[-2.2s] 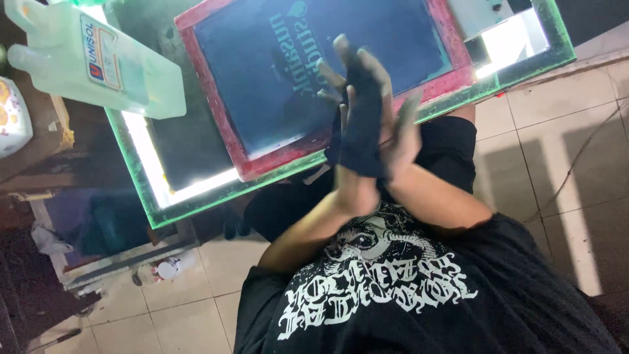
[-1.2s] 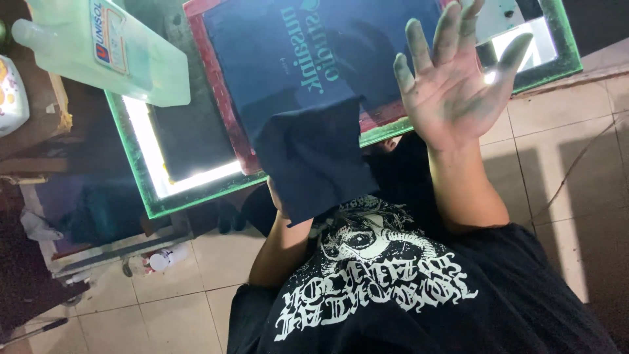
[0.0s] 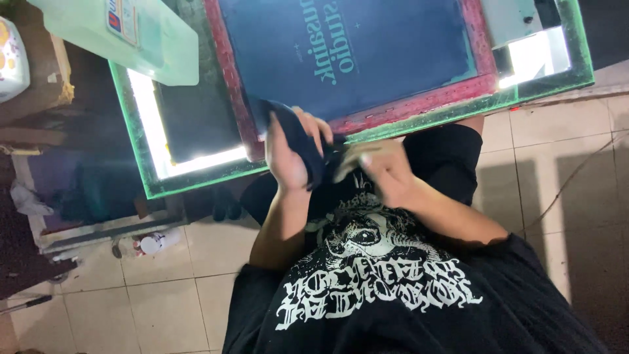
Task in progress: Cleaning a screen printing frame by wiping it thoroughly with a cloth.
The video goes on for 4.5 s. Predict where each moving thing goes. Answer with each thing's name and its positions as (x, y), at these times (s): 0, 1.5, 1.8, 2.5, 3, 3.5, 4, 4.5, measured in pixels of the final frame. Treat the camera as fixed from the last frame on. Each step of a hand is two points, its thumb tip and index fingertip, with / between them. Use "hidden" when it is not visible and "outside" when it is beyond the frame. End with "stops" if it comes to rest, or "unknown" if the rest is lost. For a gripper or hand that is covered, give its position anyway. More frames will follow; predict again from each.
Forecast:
black cloth rag: (307, 146) (256, 133) (400, 111) (384, 134) (378, 109) (372, 138) (400, 140) (326, 158)
left hand: (279, 120)/(305, 145) (237, 173)/(227, 141) (387, 165)/(391, 113) (398, 178)/(406, 137) (376, 174)/(394, 115) (369, 163)/(382, 135) (392, 185)/(405, 142) (312, 161)/(335, 130)
right hand: (359, 165)/(342, 179) (491, 74)/(424, 44) (369, 92)/(405, 82) (446, 77)/(380, 48) (419, 140)/(398, 87) (447, 77)/(393, 53) (418, 84)/(386, 78) (453, 49)/(383, 62)

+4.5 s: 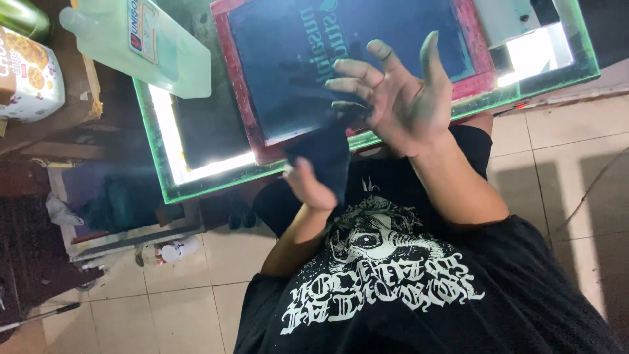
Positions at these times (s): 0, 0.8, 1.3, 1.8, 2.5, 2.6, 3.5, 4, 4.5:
black cloth rag: (322, 152) (346, 143) (337, 134) (353, 137) (332, 66) (329, 56) (353, 115) (360, 92) (361, 92)
left hand: (309, 156)/(331, 126) (315, 154)/(318, 136) (332, 144)/(317, 110) (312, 135)/(290, 95) (294, 81)/(271, 58) (281, 62)/(263, 40) (312, 123)/(319, 127) (325, 100)/(329, 82) (362, 141)/(350, 103)
right hand: (435, 39)/(368, 55) (414, 71)/(393, 41) (353, 125)/(366, 134) (370, 119)/(370, 109) (371, 64)/(374, 28) (370, 50)/(382, 11) (396, 116)/(388, 105) (405, 77)/(404, 57) (354, 123)/(349, 91)

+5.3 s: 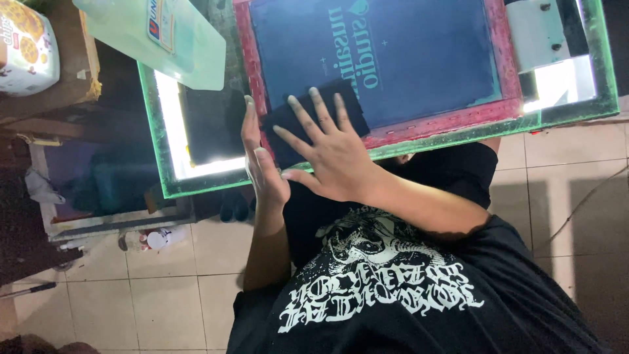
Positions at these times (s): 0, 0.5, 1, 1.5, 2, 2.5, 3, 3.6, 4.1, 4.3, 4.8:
black cloth rag: (314, 123) (318, 118) (321, 110) (387, 93) (420, 89) (334, 87) (370, 26) (288, 19) (308, 77) (316, 100) (470, 53)
left hand: (257, 148)/(249, 103) (288, 136)/(281, 109) (252, 150)/(262, 112) (269, 154)/(269, 113) (302, 137)/(267, 111) (284, 135)/(254, 109) stops
right hand: (281, 174)/(276, 124) (308, 148)/(313, 101) (274, 150)/(267, 120) (359, 122)/(354, 91) (385, 115)/(382, 77) (336, 125)/(309, 101) (340, 69)/(349, 23) (260, 52)/(268, 3) unknown

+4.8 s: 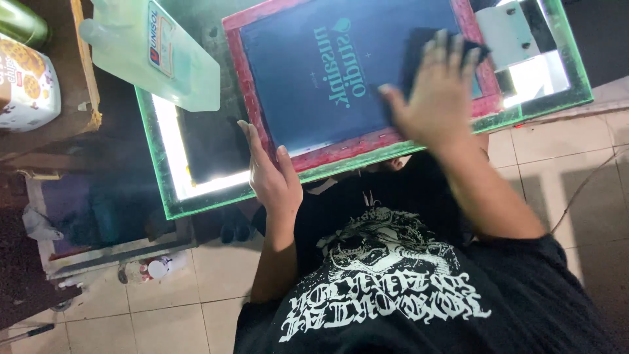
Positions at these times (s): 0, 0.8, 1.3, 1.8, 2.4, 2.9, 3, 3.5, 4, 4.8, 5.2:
black cloth rag: (444, 61) (434, 86) (343, 133) (475, 90) (447, 99) (304, 146) (305, 146) (455, 100) (414, 116) (395, 123) (335, 141)
left hand: (281, 147)/(252, 125) (275, 147)/(252, 127) (276, 150)/(258, 125) (286, 150)/(262, 130) (294, 149)/(283, 131) (283, 154)/(272, 140) (289, 153)/(269, 134) (309, 161)/(292, 141) (323, 171)/(299, 144) (321, 167)/(297, 152) (284, 167)/(278, 156)
right hand: (371, 101)/(416, 50) (368, 122)/(412, 74) (319, 181)/(326, 128) (436, 108)/(467, 80) (411, 116)/(425, 88) (295, 182)/(281, 153) (302, 181)/(286, 155) (439, 122)/(431, 100) (403, 142)/(394, 115) (380, 141)/(369, 127) (324, 170)/(311, 152)

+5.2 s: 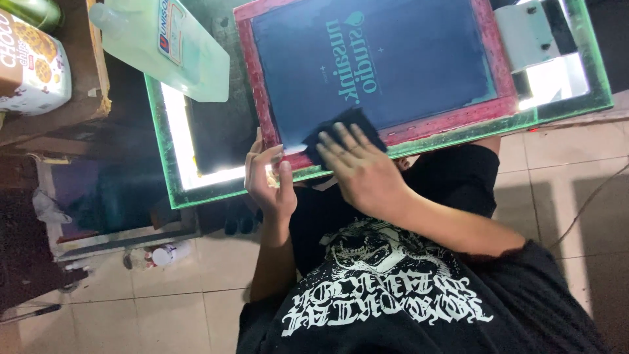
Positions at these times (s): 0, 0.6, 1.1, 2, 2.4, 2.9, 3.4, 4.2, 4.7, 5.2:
black cloth rag: (342, 138) (312, 129) (312, 128) (311, 127) (311, 127) (349, 120) (472, 89) (472, 86) (444, 91) (311, 130)
left hand: (290, 162)/(284, 151) (285, 167)/(276, 144) (294, 172)/(281, 142) (300, 167)/(291, 141) (301, 168)/(293, 142) (304, 162)/(290, 141) (302, 154)/(296, 136) (307, 156)/(288, 131) (310, 157)/(300, 136) (292, 160)/(295, 141)
right hand: (330, 167)/(317, 149) (298, 177)/(286, 133) (299, 170)/(289, 141) (301, 167)/(288, 139) (301, 168)/(289, 140) (341, 150)/(333, 132) (458, 108)/(459, 90) (459, 110)/(456, 90) (410, 124)/(417, 96) (304, 162)/(301, 150)

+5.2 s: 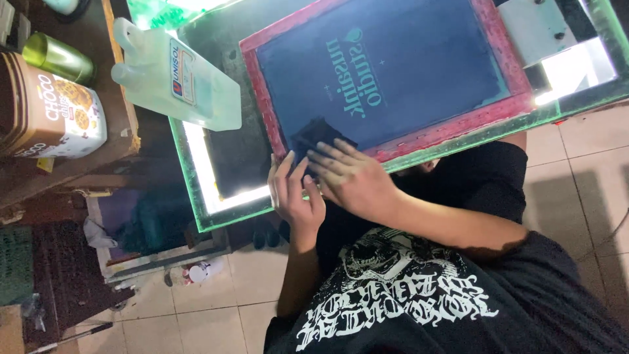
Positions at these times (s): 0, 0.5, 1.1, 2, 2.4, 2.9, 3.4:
black cloth rag: (322, 148) (503, 75) (381, 127) (287, 65) (356, 4) (419, 74) (416, 103)
left hand: (306, 178)/(307, 159) (320, 177)/(315, 157) (325, 177)/(312, 151) (316, 174)/(287, 151) (316, 173)/(288, 150) (324, 173)/(301, 149) (329, 176)/(299, 150)
right hand: (318, 179)/(314, 167) (478, 103)/(478, 83) (375, 155)/(375, 146) (266, 119)/(266, 75) (314, 55)/(341, 3) (368, 130)/(396, 74) (377, 160)/(400, 111)

